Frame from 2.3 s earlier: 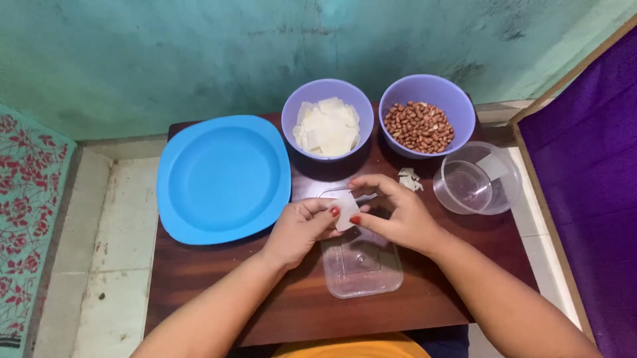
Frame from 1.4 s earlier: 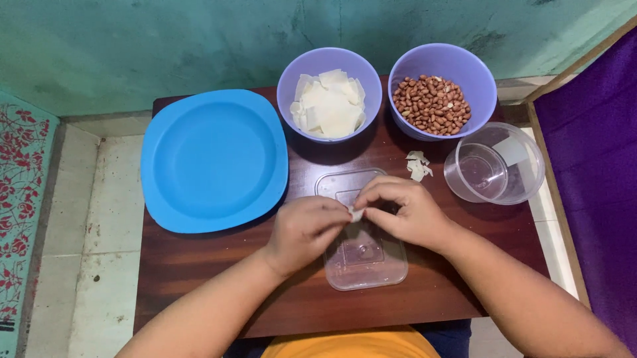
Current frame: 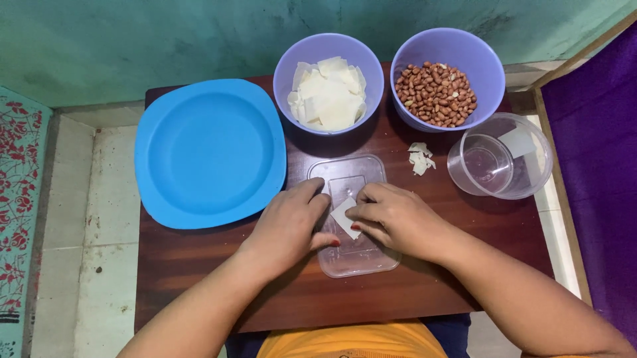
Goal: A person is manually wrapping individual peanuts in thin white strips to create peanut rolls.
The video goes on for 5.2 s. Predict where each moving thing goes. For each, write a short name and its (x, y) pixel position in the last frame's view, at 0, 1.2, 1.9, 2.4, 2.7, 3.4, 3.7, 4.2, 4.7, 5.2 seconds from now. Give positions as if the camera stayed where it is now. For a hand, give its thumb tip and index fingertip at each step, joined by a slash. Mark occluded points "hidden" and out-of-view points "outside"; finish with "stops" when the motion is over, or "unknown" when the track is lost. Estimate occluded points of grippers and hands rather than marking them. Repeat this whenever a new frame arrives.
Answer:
thin white pastry wrapper: (346, 218) (364, 221) (363, 218) (361, 220) (355, 219) (351, 213) stops
reddish-brown peanut: hidden hidden hidden (468, 54) (372, 215) (355, 226) (356, 228) hidden hidden hidden
left hand: (334, 238)/(328, 201) (356, 239)/(352, 229) (352, 229)/(348, 224) (351, 233)/(348, 228) (351, 241)/(348, 229) (351, 236)/(347, 224) (349, 235)/(346, 223) (351, 234)/(346, 222) (353, 234)/(351, 227) (352, 229)/(350, 224)
right hand: (355, 225)/(355, 219) (458, 87)/(446, 77) (436, 90)/(434, 84) (465, 59)/(465, 56) (372, 215)/(364, 210) (362, 225)/(358, 224) (356, 224)/(357, 225) (356, 227)/(357, 226) (359, 227)/(362, 227) (360, 229)/(364, 228)

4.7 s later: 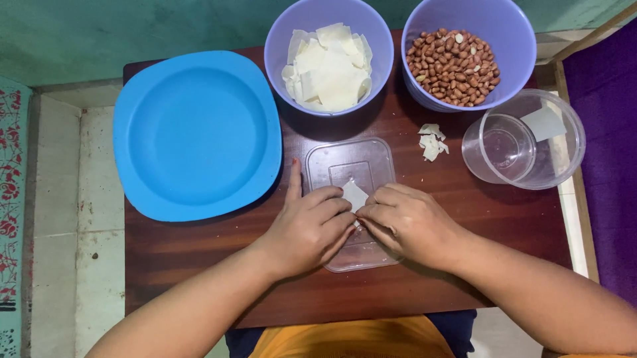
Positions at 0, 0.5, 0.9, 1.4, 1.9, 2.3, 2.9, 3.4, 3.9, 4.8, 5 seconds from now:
left hand: (355, 226)/(353, 218) (354, 220)/(352, 215) (352, 222)/(351, 216) (354, 220)/(353, 214) (354, 217)/(352, 212) (353, 220)/(351, 214) (353, 222)/(355, 219) (352, 218)/(352, 211) (357, 219)/(354, 211) (356, 215)/(354, 208) (354, 212)/(352, 207)
right hand: (362, 219)/(365, 218) (364, 221)/(368, 220) (363, 222)/(368, 216) (362, 222)/(365, 218) (360, 221)/(364, 218) (361, 220)/(369, 220) (364, 218)/(369, 217) (375, 210)/(369, 210) (381, 210)/(366, 209) (364, 215)/(371, 214) (364, 214)/(371, 214)

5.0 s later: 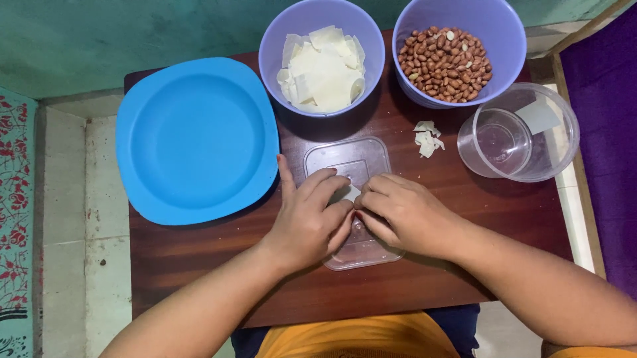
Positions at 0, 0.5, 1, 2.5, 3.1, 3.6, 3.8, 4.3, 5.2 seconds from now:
right hand: (362, 212)/(369, 212) (363, 211)/(367, 210) (369, 209)/(364, 206) (375, 212)/(369, 208) (364, 217)/(365, 211) stops

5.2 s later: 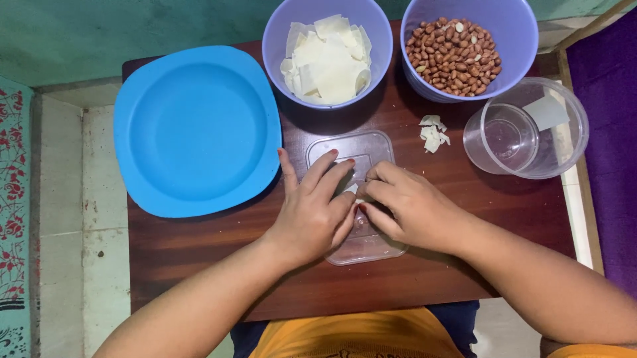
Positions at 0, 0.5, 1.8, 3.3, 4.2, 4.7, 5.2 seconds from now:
thin white pastry wrapper: (354, 196) (356, 195) (358, 196) (374, 187) (366, 184) (246, 146) (247, 155)
left hand: (354, 202)/(352, 195) (355, 201)/(353, 196) (354, 199)/(352, 195) (371, 204)/(370, 180) (357, 195)/(360, 184) (237, 152)/(241, 147) (238, 161)/(239, 165)
right hand: (367, 207)/(369, 199) (366, 204)/(369, 199) (369, 199)/(361, 191) (376, 195)/(367, 184) (371, 197)/(363, 194) (374, 192)/(367, 188) (375, 192)/(371, 192)

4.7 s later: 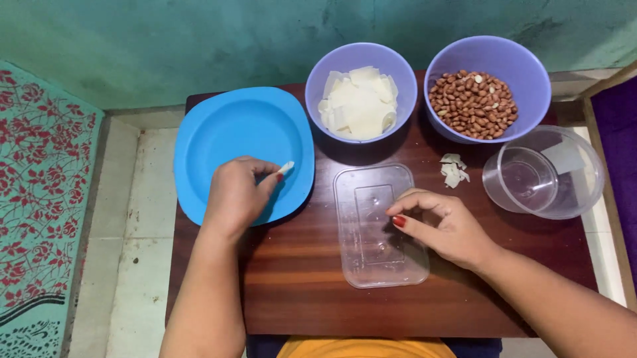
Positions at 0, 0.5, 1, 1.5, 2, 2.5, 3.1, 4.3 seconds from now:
left hand: (276, 175)/(279, 171) (275, 183)/(275, 187) (276, 184)/(276, 188) (277, 185)/(277, 189) (276, 185)/(276, 188) (278, 185)/(278, 187) (275, 182)/(275, 184) (341, 109)/(342, 110)
right hand: (395, 219)/(389, 215) (396, 219)/(392, 218) (396, 218)/(392, 218) (395, 217)/(390, 218) (395, 219)/(390, 219) (395, 218)/(390, 218) (395, 219)/(390, 219) (391, 227)/(389, 228)

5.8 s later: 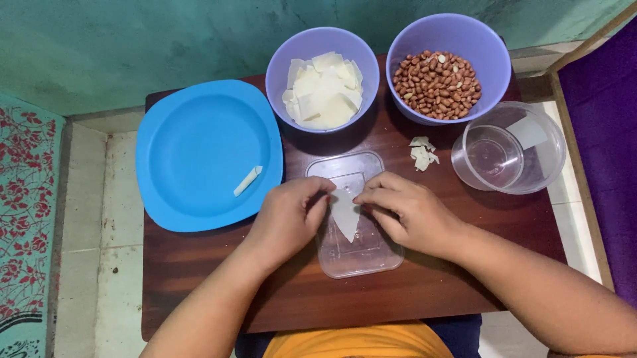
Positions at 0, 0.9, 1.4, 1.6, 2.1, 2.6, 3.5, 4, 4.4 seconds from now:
thin white pastry wrapper: (345, 212) (351, 200) (353, 203) (361, 204) (361, 227) (364, 227) (379, 223) (356, 213) (348, 209)
left hand: (324, 198)/(337, 190) (350, 220)/(351, 201) (352, 216)/(360, 204) (349, 216)/(360, 211) (345, 218)/(350, 222) (349, 224)/(351, 224) (368, 233)/(370, 228) (348, 225)/(348, 235) (332, 209)/(332, 217)
right hand: (369, 206)/(356, 203) (366, 205)/(361, 198) (369, 220)/(360, 179) (366, 218)/(357, 198) (369, 218)/(370, 223) (371, 217)/(371, 220) (376, 214)/(369, 210) (367, 211)/(365, 214) (367, 207)/(364, 207)

